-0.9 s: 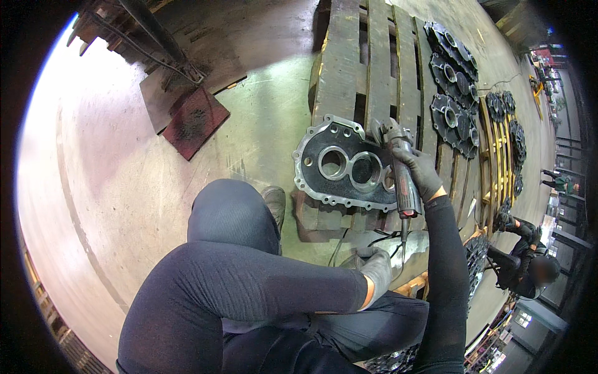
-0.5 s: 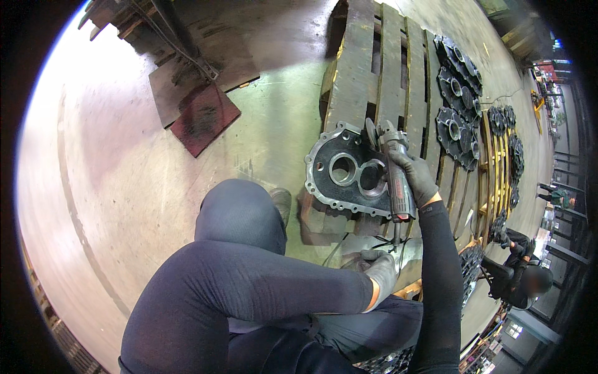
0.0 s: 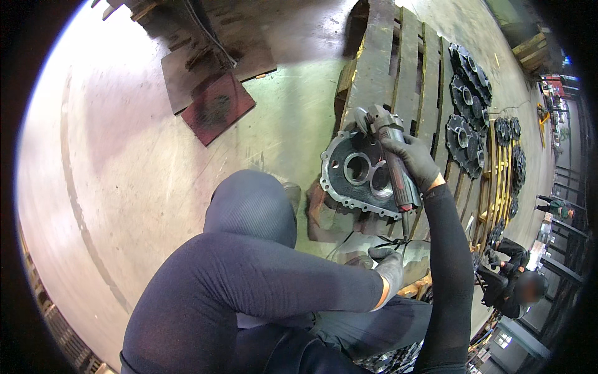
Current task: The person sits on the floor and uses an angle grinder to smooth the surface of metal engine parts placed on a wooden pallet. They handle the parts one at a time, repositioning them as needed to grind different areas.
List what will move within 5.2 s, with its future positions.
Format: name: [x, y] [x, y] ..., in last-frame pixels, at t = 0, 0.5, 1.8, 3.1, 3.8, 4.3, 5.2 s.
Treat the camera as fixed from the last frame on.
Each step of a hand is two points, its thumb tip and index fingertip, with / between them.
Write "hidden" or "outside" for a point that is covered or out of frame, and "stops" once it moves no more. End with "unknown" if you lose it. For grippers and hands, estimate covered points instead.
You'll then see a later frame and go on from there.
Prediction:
angle grinder: [393, 159] [378, 160] [353, 216] [396, 249] [411, 252] [410, 263] [397, 259]
left hand: [368, 282]/[371, 274] [364, 286]/[370, 273] [361, 289]/[365, 283] [345, 295]/[342, 291] [346, 290]/[344, 286] [353, 290]/[351, 286] [357, 291]/[355, 288]
right hand: [385, 141]/[387, 143] [365, 148]/[372, 142] [339, 227]/[354, 198] [392, 251]/[396, 229] [399, 260]/[416, 236] [409, 257]/[415, 249] [403, 252]/[397, 250]

